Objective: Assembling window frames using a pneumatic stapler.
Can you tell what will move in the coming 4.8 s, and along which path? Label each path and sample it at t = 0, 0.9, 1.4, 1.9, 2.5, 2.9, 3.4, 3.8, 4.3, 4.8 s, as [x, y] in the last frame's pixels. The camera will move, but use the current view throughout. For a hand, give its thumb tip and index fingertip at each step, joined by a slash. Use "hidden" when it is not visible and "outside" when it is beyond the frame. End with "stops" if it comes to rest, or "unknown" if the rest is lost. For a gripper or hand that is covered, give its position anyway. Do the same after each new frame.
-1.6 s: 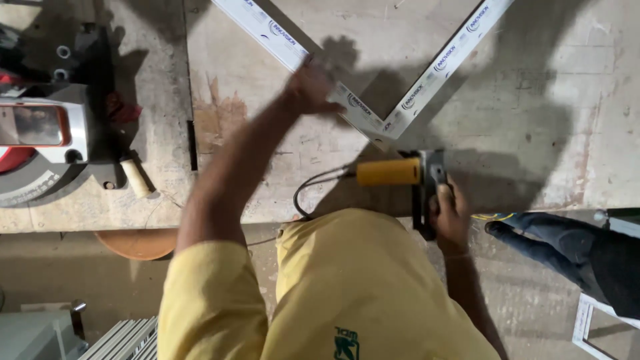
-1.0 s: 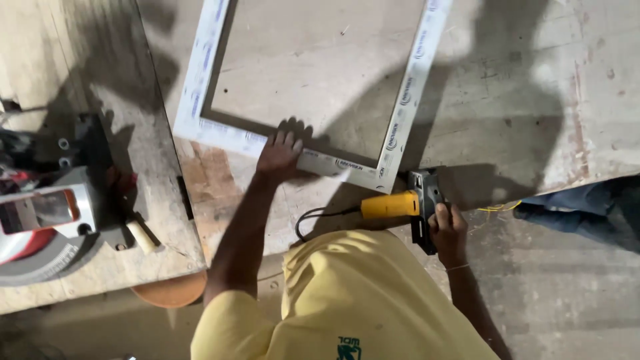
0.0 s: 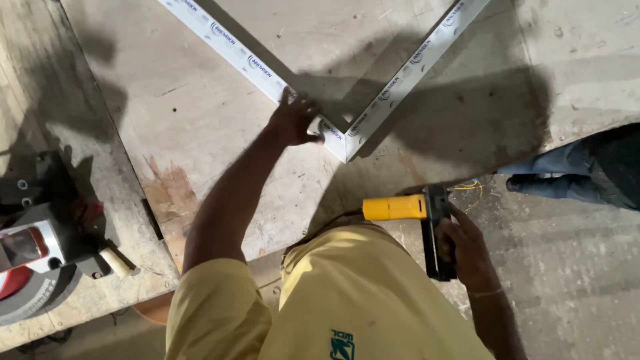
white rectangular window frame: [330, 50] [349, 56] [352, 64] [357, 66] stops
yellow and black corded power tool: [420, 214] [362, 115] [361, 125] [362, 128] [362, 124] [367, 151] [364, 139] [362, 127] [365, 136] [366, 150]
left hand: [322, 140]/[317, 100] [343, 105]/[331, 100] [347, 117]/[338, 105] [366, 138]/[359, 106] [362, 119]/[360, 93] [369, 177]/[363, 153] [366, 158]/[365, 125] [365, 135]/[360, 107] [366, 152]/[365, 125] [368, 177]/[365, 149]
right hand: [446, 223]/[442, 204] [386, 106]/[382, 110] [386, 115]/[382, 118] [388, 115]/[382, 116] [389, 115]/[386, 119] [388, 115]/[386, 124] [387, 117]/[384, 117] [388, 116]/[384, 112] [388, 116]/[385, 118] [386, 117]/[380, 115]

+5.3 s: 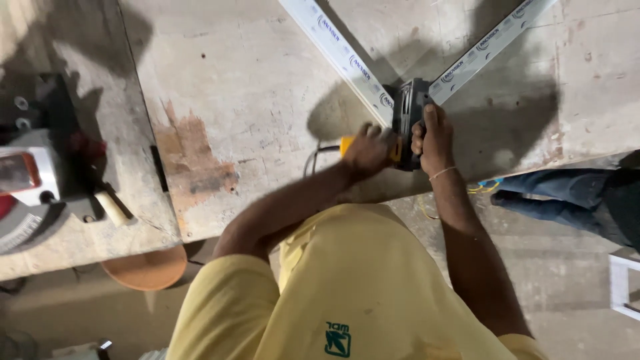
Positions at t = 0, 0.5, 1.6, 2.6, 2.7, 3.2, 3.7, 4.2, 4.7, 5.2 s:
white rectangular window frame: [412, 45] [412, 45] outside outside outside [290, 12] [301, 26] [312, 54] stops
yellow and black corded power tool: [398, 135] [429, 164] [475, 162] [465, 170] [459, 172] [403, 161] [352, 113] [353, 121] [356, 127] [355, 128]
left hand: [392, 165]/[395, 137] [372, 122]/[377, 108] [190, 117]/[179, 109] [355, 102]/[389, 68] [352, 95]/[368, 70] [337, 121]/[314, 98] [339, 105]/[315, 110] [360, 139]/[336, 104] [351, 141]/[346, 117] [355, 139]/[348, 124]
right hand: [430, 106]/[422, 105] [455, 169]/[450, 171] [503, 157]/[498, 150] [499, 164]/[489, 165] [491, 166]/[483, 168] [419, 146]/[417, 146] [365, 95]/[362, 99] [365, 95]/[360, 94] [367, 95]/[367, 104] [366, 96]/[366, 105]

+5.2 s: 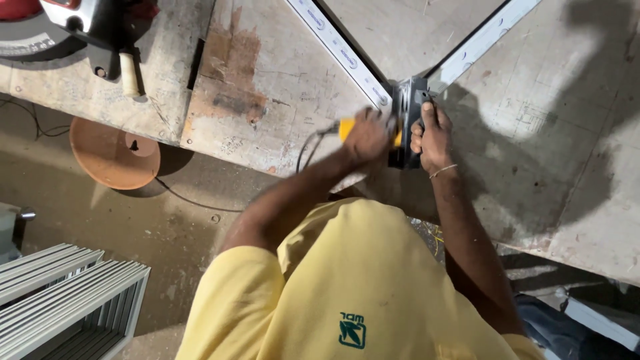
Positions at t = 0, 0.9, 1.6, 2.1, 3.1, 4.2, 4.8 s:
white rectangular window frame: [410, 40] [410, 40] [410, 40] [410, 40] [373, 24] [520, 85] [494, 81]
yellow and black corded power tool: [398, 128] [398, 126] [397, 127] [396, 133] [406, 195] [412, 203] [419, 215]
left hand: [391, 138]/[391, 122] [386, 137]/[390, 117] [386, 138]/[392, 116] [384, 153]/[389, 137] [342, 67]/[347, 25] [504, 154]/[503, 142] [381, 214]/[393, 188]
right hand: [426, 103]/[420, 111] [425, 104]/[419, 110] [425, 105]/[416, 110] [426, 105]/[419, 110] [437, 209]/[427, 219] [432, 210]/[438, 200] [438, 220]/[439, 203]

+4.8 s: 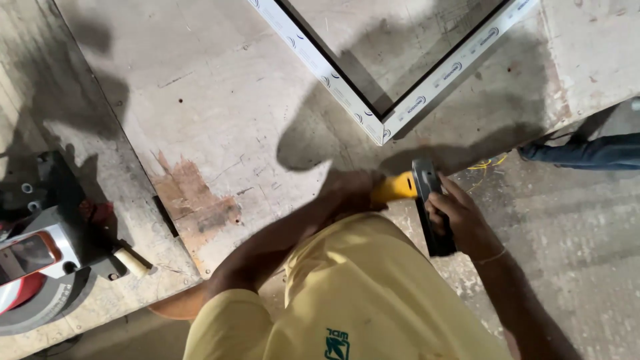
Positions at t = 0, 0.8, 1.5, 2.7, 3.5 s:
white rectangular window frame: [385, 45] [377, 61] [369, 68] stops
yellow and black corded power tool: [418, 195] [379, 129] [373, 148] stops
left hand: [389, 215]/[383, 182] [354, 138]/[342, 93] [371, 173]/[375, 140] [359, 162]/[372, 135] [364, 175]/[369, 147]
right hand: [433, 196]/[425, 176] [403, 124]/[395, 112] [403, 125]/[398, 121] [403, 123]/[398, 120] [403, 122]/[399, 114]

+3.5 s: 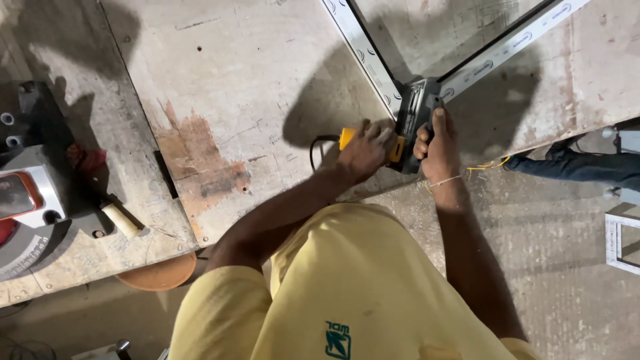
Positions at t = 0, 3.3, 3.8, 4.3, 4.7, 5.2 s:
white rectangular window frame: [440, 42] outside outside outside outside outside
yellow and black corded power tool: [402, 135] hidden hidden [430, 231] [461, 208] [416, 164]
left hand: [386, 159]/[396, 132] outside outside outside [84, 78]/[156, 51] [363, 188]/[347, 145]

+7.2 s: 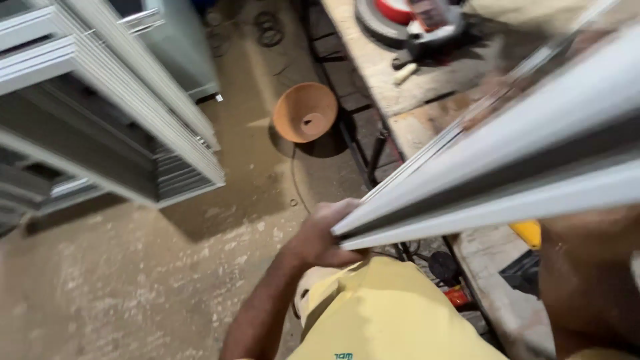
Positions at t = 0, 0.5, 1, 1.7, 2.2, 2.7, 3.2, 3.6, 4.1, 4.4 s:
white rectangular window frame: [500, 160] [243, 240] [89, 226] outside outside outside outside outside outside outside
left hand: [368, 253]/[371, 212] outside/[143, 353] outside/[49, 358] outside outside outside outside outside outside outside

